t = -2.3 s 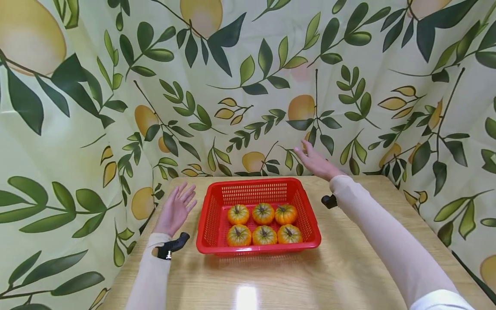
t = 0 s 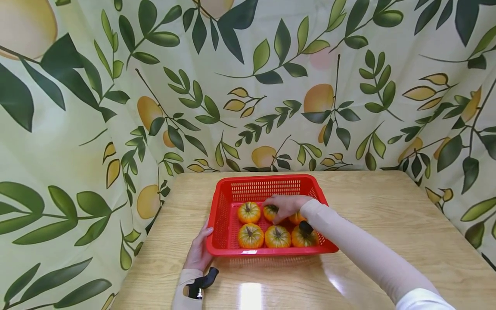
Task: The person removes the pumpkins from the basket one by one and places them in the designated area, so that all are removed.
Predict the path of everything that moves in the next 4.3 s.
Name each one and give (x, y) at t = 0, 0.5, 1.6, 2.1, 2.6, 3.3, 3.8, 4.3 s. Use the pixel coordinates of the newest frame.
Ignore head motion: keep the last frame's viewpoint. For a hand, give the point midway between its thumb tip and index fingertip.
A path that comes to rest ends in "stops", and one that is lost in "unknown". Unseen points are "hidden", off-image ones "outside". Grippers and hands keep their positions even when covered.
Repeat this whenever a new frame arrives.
small orange pumpkin: (273, 212) (273, 209) (285, 186) (298, 179) (311, 175) (329, 175) (334, 180) (337, 186)
right hand: (269, 217) (270, 211) (280, 188) (294, 181) (308, 176) (327, 176) (334, 177) (334, 186)

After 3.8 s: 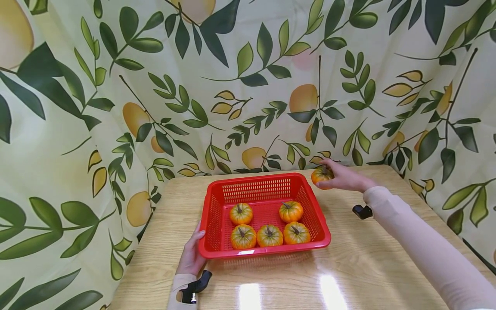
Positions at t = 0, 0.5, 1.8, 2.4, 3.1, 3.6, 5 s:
small orange pumpkin: (322, 177) (325, 182) (324, 193) (323, 196) (323, 198) (324, 199) (326, 202)
right hand: (321, 174) (322, 183) (322, 194) (321, 197) (320, 199) (323, 195) (313, 168)

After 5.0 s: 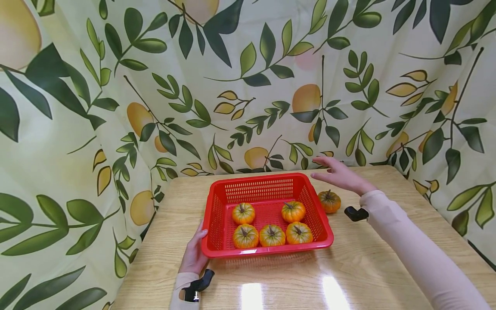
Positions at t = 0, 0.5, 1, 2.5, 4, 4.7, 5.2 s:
right hand: (315, 168) (301, 169) (292, 173) (282, 195) (285, 214) (286, 220) (287, 219)

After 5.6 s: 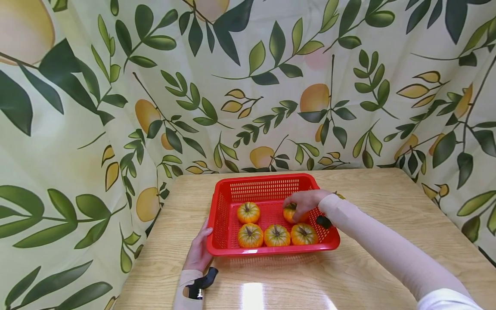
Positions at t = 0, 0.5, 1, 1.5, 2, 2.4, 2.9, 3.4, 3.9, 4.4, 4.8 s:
small orange pumpkin: (295, 213) (292, 201) (301, 182) (314, 170) (336, 164) (350, 163) (357, 168) (358, 173) (358, 179) (360, 183) (361, 186)
right hand: (290, 217) (288, 205) (296, 185) (310, 174) (332, 167) (346, 165) (352, 170) (355, 175) (355, 179) (360, 184) (361, 187)

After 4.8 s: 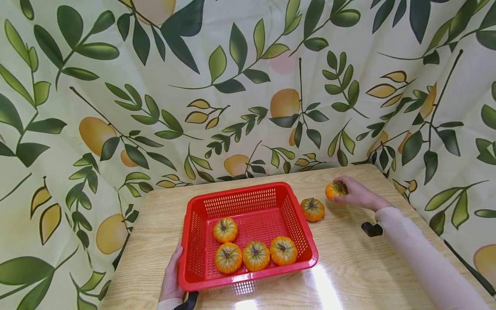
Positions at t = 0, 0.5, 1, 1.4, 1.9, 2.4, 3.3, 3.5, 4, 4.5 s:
small orange pumpkin: (336, 191) (336, 195) (337, 198) (336, 200) (337, 202) stops
right hand: (337, 191) (337, 195) (337, 198) (337, 200) (338, 202) (337, 203) (316, 177) (307, 175) (282, 174) (253, 182)

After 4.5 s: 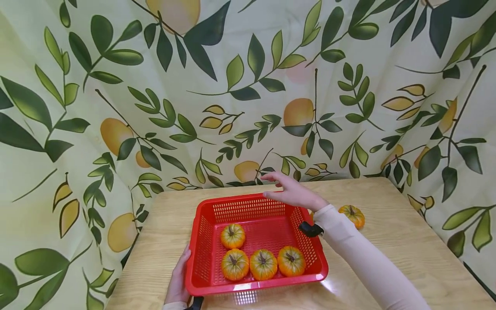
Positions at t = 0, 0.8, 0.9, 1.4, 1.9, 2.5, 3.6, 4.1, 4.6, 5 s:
small orange pumpkin: (233, 236) (233, 236) (233, 236) (233, 236) (233, 236) (233, 236) (232, 236) (233, 233) (238, 221) (243, 216)
right hand: (264, 188) (233, 202) (230, 205) (226, 216) (225, 227) (225, 236) (228, 241) (228, 237) (234, 225) (239, 219)

